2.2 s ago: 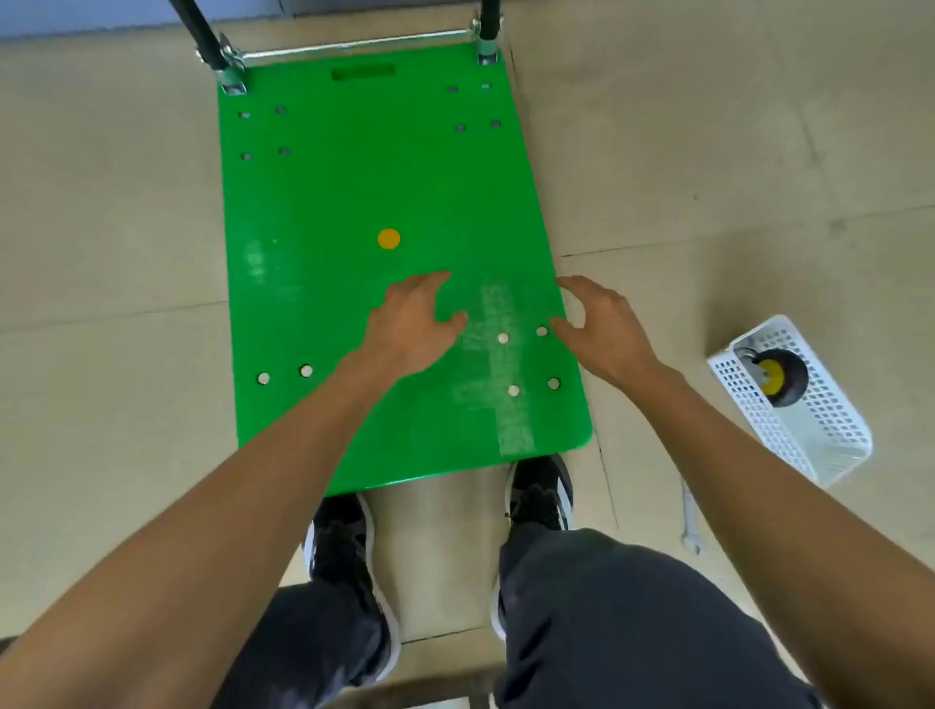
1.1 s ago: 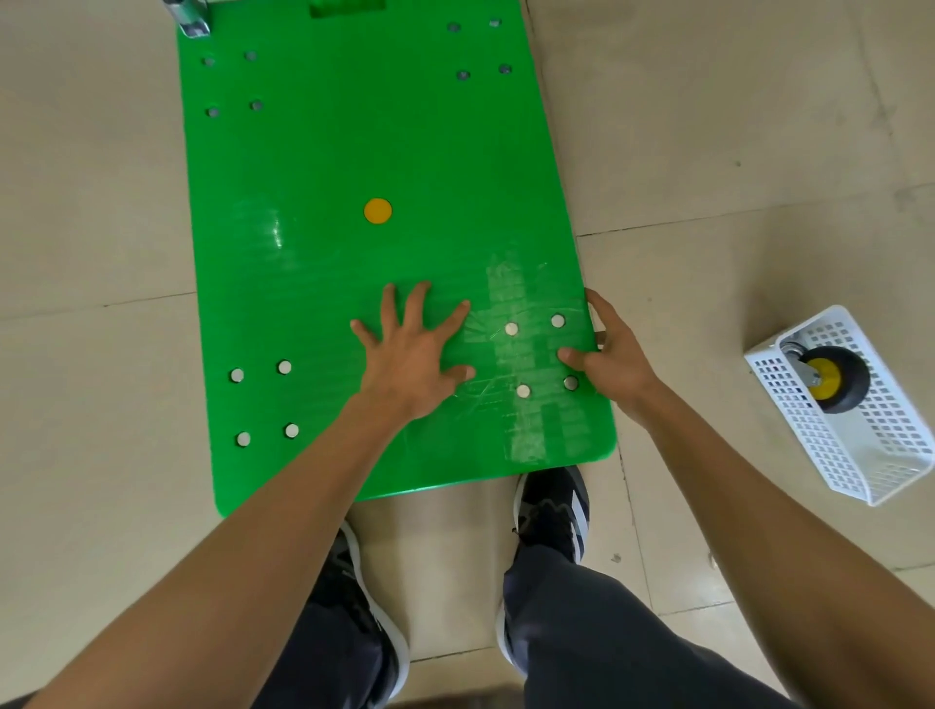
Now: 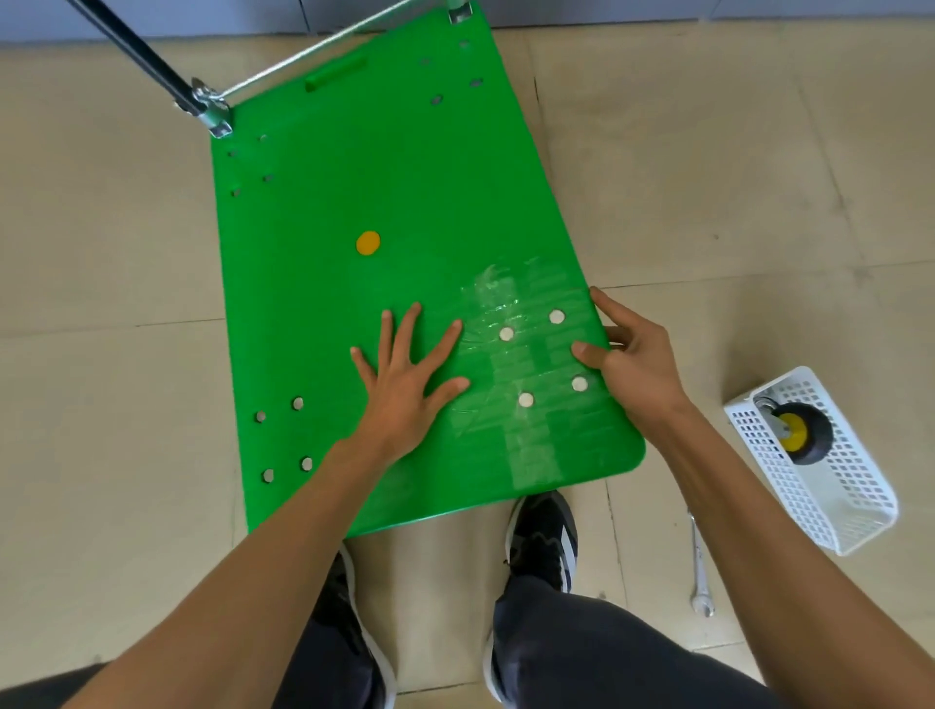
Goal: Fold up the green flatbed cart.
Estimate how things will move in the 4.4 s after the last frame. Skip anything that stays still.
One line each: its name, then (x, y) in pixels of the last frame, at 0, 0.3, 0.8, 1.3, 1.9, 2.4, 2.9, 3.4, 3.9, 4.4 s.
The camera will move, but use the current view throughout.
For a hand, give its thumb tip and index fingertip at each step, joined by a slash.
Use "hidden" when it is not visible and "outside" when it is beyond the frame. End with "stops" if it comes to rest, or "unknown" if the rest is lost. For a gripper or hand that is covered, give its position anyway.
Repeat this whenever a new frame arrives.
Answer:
green flatbed cart: (397, 270) (378, 273) (441, 276) (468, 264) (452, 249) (428, 252) (412, 236) (369, 229) (262, 202) (183, 213)
left hand: (467, 375)/(457, 324) (441, 369)/(427, 313) (490, 384)/(479, 317) (480, 372)/(480, 294) (466, 396)/(449, 296) (450, 425)/(456, 328) (555, 517)/(450, 359) (456, 526)/(376, 357) (307, 498)/(243, 346) (222, 535)/(223, 381)
right hand: (579, 348)/(593, 286) (556, 332)/(564, 271) (619, 358)/(637, 283) (619, 345)/(629, 270) (562, 360)/(559, 277) (520, 372)/(532, 280) (495, 368)/(499, 283) (414, 331)/(418, 221) (258, 322)/(284, 259) (184, 312)/(195, 309)

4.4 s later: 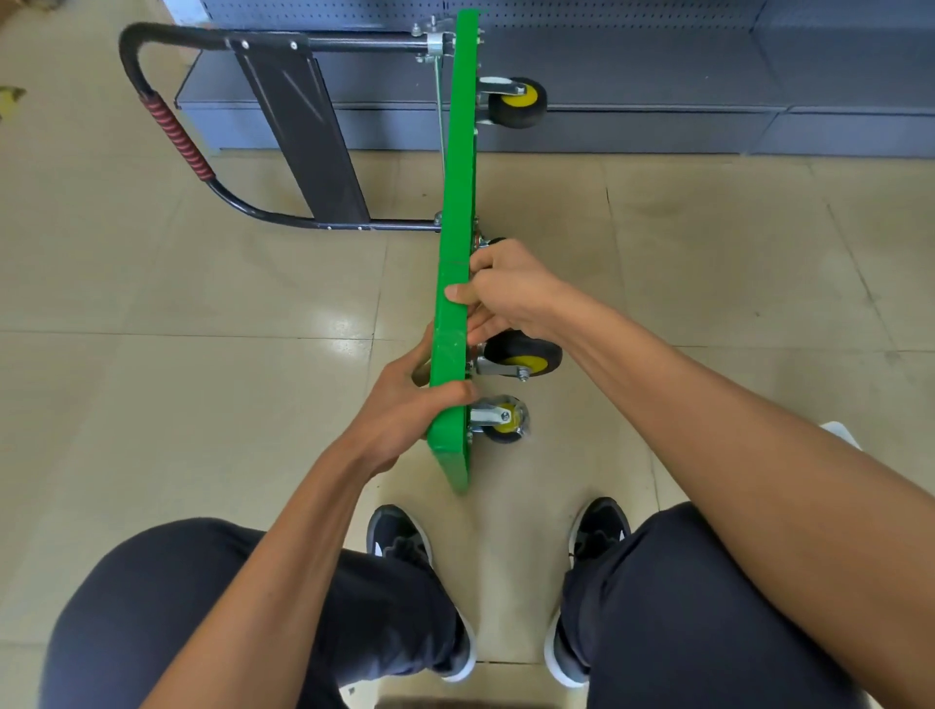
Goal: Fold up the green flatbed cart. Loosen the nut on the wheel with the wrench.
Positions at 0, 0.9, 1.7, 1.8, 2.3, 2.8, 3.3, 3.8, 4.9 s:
green flatbed cart: (457, 249) (472, 250) (519, 276) stops
silver open-end wrench: (749, 575) (749, 575) (749, 575) (749, 575) (749, 575) (742, 575) (736, 544) (759, 419) (611, 370)
left hand: (479, 395)/(471, 329) (519, 390)/(480, 314) (718, 370)/(733, 320) (728, 397)/(740, 357) (701, 455)/(711, 430) (676, 466)/(687, 443) (686, 466)/(697, 438) (678, 414)/(685, 368) (508, 294)/(518, 245)
right hand: (452, 295)/(451, 296) (481, 300)/(481, 293) (786, 415)/(769, 410) (799, 461)/(784, 459) (754, 589)/(766, 586) (734, 588)/(743, 589) (727, 555)/(734, 555) (749, 418)/(741, 418) (603, 361)/(586, 345)

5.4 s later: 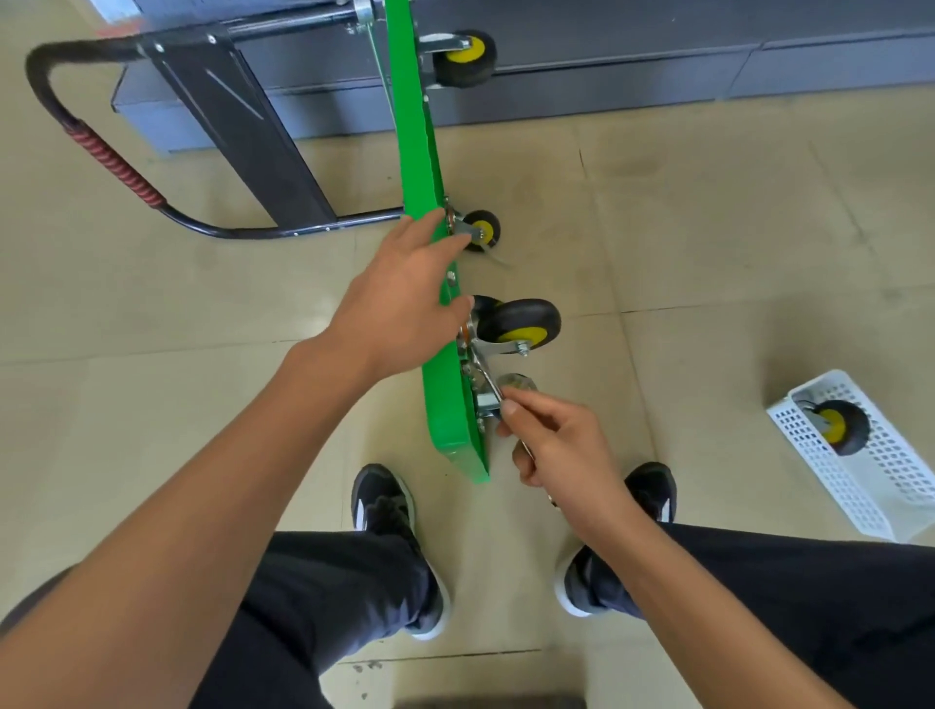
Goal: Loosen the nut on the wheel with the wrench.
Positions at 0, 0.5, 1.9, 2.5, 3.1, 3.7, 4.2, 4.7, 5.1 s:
green flatbed cart: (430, 227) (429, 228) (424, 232) (423, 245) (425, 242) (419, 257) (419, 265) (424, 270) (427, 269)
silver open-end wrench: (508, 414) (494, 429) (476, 430) (480, 407) (507, 435) (471, 466) (466, 454) (472, 416) (484, 445)
left hand: (467, 295)/(461, 224) (450, 297)/(456, 233) (449, 296)/(445, 223) (449, 292)/(425, 215) (447, 298)/(422, 219) (437, 315)/(417, 232) (436, 313)/(418, 233) (446, 311)/(425, 231) (448, 303)/(428, 225)
right hand: (509, 401)/(494, 383) (490, 409)/(478, 389) (466, 407)/(450, 398) (482, 411)/(469, 386) (499, 427)/(487, 417) (456, 439)/(445, 448) (455, 427)/(441, 434) (470, 418)/(458, 405) (477, 422)/(467, 423)

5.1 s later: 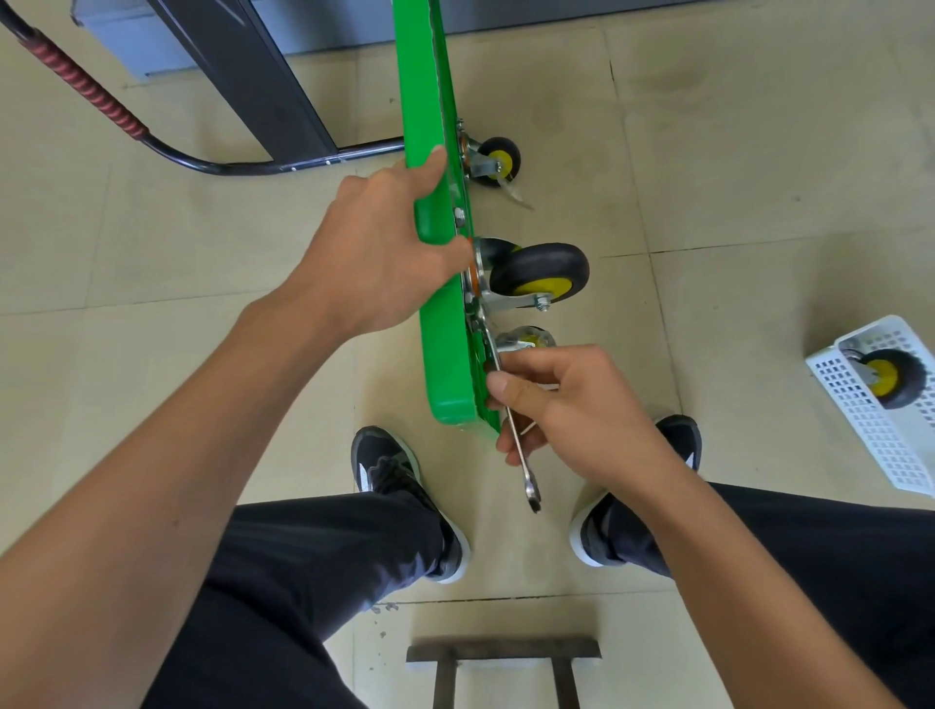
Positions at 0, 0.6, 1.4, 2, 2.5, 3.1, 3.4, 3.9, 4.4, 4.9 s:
silver open-end wrench: (505, 406) (495, 403) (520, 408) (497, 402) (493, 350) (504, 406) (501, 401) (499, 373) (510, 405) (503, 398)
left hand: (462, 239)/(436, 140) (463, 239)/(438, 142) (464, 235)/(439, 139) (474, 216)/(440, 137) stops
right hand: (498, 380)/(486, 380) (480, 370)/(466, 380) (510, 388)/(499, 384) (481, 369)/(468, 382) (498, 374)/(488, 357) (491, 371)/(478, 383) (485, 364)/(471, 377) (493, 372)/(480, 343) (498, 379)/(483, 378) (485, 363)/(472, 381)

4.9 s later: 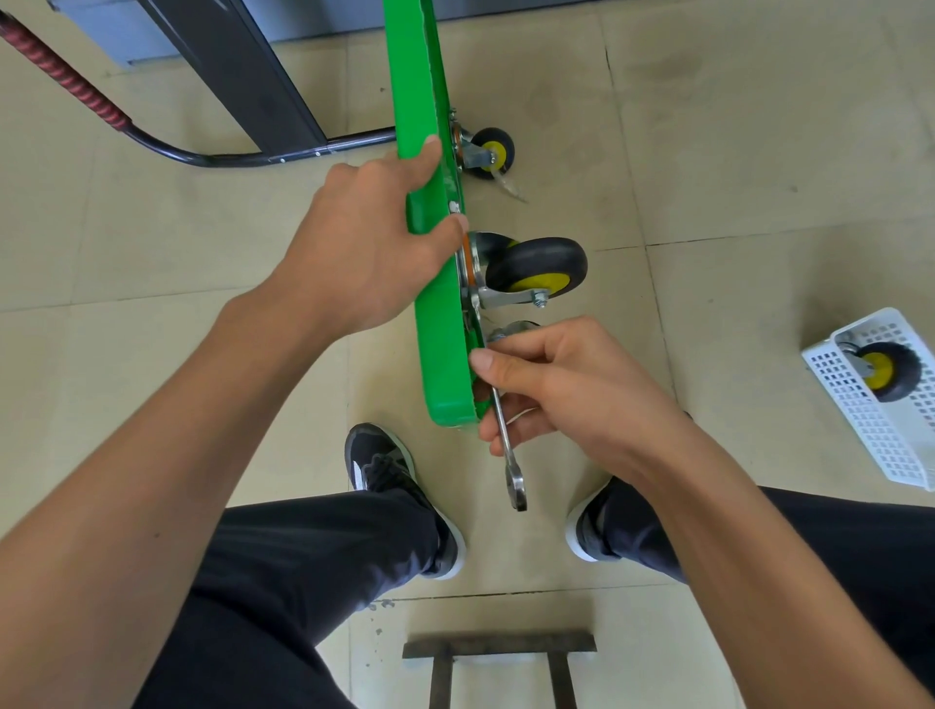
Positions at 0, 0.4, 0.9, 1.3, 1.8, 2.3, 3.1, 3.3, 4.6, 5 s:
silver open-end wrench: (495, 401) (495, 403) (493, 381) (514, 382) (491, 400) (486, 400) (520, 399) (500, 409) (503, 401) (491, 401)
left hand: (465, 214)/(432, 131) (465, 214)/(430, 132) (458, 215)/(428, 132) (442, 223)/(418, 136) (458, 224)/(424, 144) (457, 233)/(426, 155) stops
right hand: (477, 364)/(464, 382) (480, 359)/(462, 378) (487, 375)/(472, 352) (508, 374)/(488, 361) (481, 381)/(467, 365) (476, 372)/(464, 367) (508, 376)/(495, 372) (485, 384)/(469, 380) (491, 378)/(479, 372) (475, 369)/(468, 371)

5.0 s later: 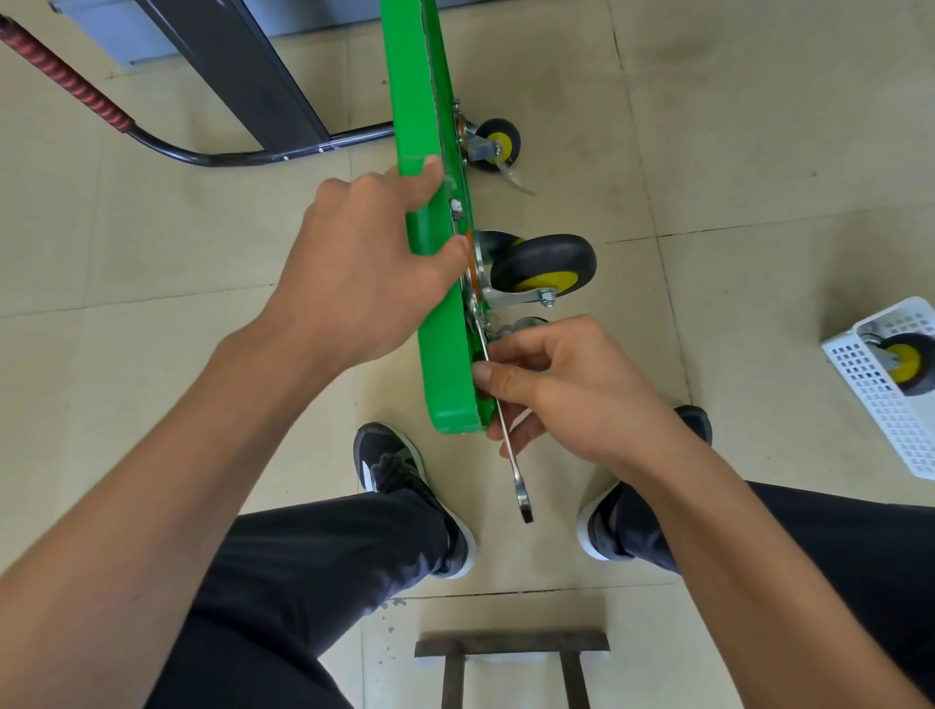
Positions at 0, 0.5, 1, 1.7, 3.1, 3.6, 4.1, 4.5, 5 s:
silver open-end wrench: (498, 406) (498, 341) (517, 404) (502, 407) (504, 407) (512, 384) (534, 376) (506, 410) (509, 383)
right hand: (481, 374)/(473, 376) (503, 358)/(499, 340) (502, 380)/(493, 371) (483, 369)/(473, 376) (487, 374)/(474, 373) (491, 376)/(490, 366) (518, 367)/(510, 353) (491, 384)/(477, 379) (494, 378)/(489, 363)

